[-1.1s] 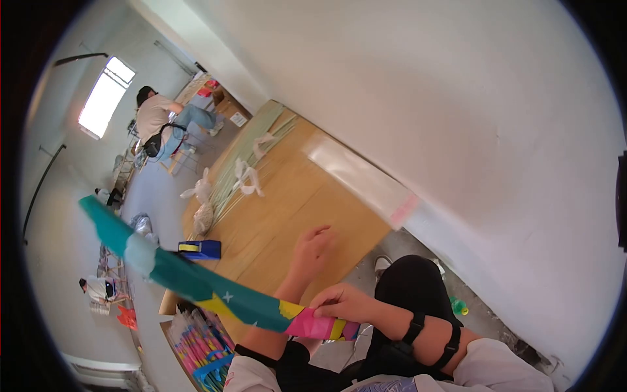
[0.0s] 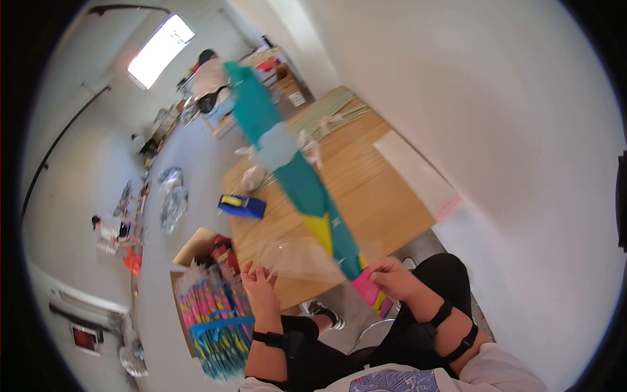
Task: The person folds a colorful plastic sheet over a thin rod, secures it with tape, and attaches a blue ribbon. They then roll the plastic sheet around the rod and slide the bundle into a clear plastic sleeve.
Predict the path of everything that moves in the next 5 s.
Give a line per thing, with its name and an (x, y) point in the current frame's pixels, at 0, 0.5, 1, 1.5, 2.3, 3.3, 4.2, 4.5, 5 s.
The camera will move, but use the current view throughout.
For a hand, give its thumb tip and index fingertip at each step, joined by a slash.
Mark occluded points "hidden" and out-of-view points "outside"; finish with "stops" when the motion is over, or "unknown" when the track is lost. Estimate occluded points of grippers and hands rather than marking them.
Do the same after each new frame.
rolled teal, pink and yellow plastic sheet on rod: (310, 196) (310, 220) (305, 223) (303, 225) (306, 219) (260, 246) (283, 277) (298, 287) (307, 282)
clear plastic sleeve: (315, 260) (283, 278) (260, 287) (274, 288) (202, 288) (146, 330) (208, 353) (209, 349) (215, 349)
left hand: (258, 265)/(252, 261) (243, 306)/(237, 305) (293, 292)/(278, 278) (292, 275)/(284, 264) (175, 270)/(176, 268) (150, 348)/(143, 344) (202, 359)/(202, 360) (206, 359)/(203, 357) (210, 357)/(202, 353)
right hand: (369, 279)/(362, 274) (354, 280)/(349, 276) (349, 279)/(344, 275) (350, 280)/(344, 276) (344, 278)/(338, 274) (395, 212)/(367, 217) (408, 267)/(363, 280) (414, 268)/(376, 283) (432, 266)/(401, 277)

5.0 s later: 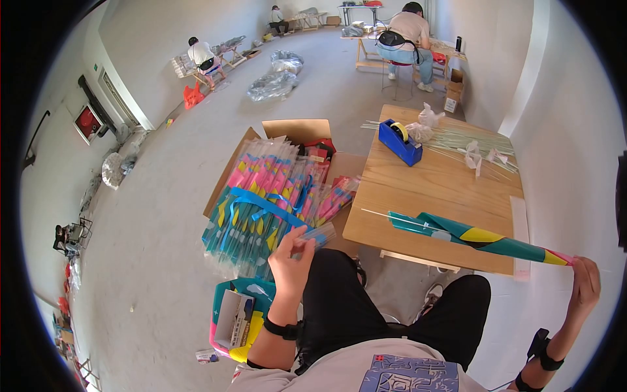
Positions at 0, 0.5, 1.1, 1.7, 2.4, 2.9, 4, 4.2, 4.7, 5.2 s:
rolled teal, pink and yellow plastic sheet on rod: (497, 244) (497, 243) (496, 243) (482, 249) (493, 242) (494, 244) (495, 238) (499, 238) (503, 230) (504, 224)
clear plastic sleeve: (317, 236) (315, 239) (312, 239) (336, 248) (355, 249) (357, 250) (369, 253) (372, 254) (380, 259) (389, 271)
left hand: (310, 242)/(303, 230) (316, 247)/(313, 243) (312, 242)/(297, 235) (334, 250)/(330, 232) (345, 256)/(349, 238) (349, 255)/(352, 244) (362, 254)/(365, 250) (363, 260)/(369, 253) (373, 266)/(381, 255) (388, 286)/(394, 269)
right hand: (576, 268)/(578, 262) (575, 268)/(576, 262) (574, 268)/(575, 263) (571, 242)/(574, 238) (570, 234)/(575, 230) (569, 235)/(575, 232) (557, 212)/(559, 210) (562, 210)/(562, 209) (562, 187)/(562, 182) (553, 146)/(551, 143)

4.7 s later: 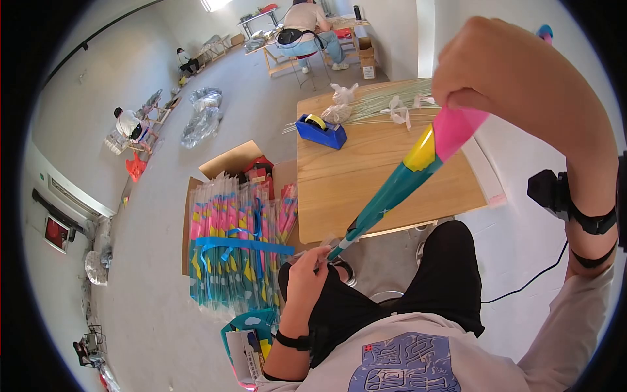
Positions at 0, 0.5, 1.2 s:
rolled teal, pink and yellow plastic sheet on rod: (402, 182) (396, 177) (415, 178)
clear plastic sleeve: (327, 252) (337, 261) (340, 264)
left hand: (324, 261)/(326, 248) (342, 275)/(341, 257) (338, 265)/(341, 256)
right hand: (458, 100)/(456, 94) (417, 62)/(414, 60) (440, 64)/(437, 63)

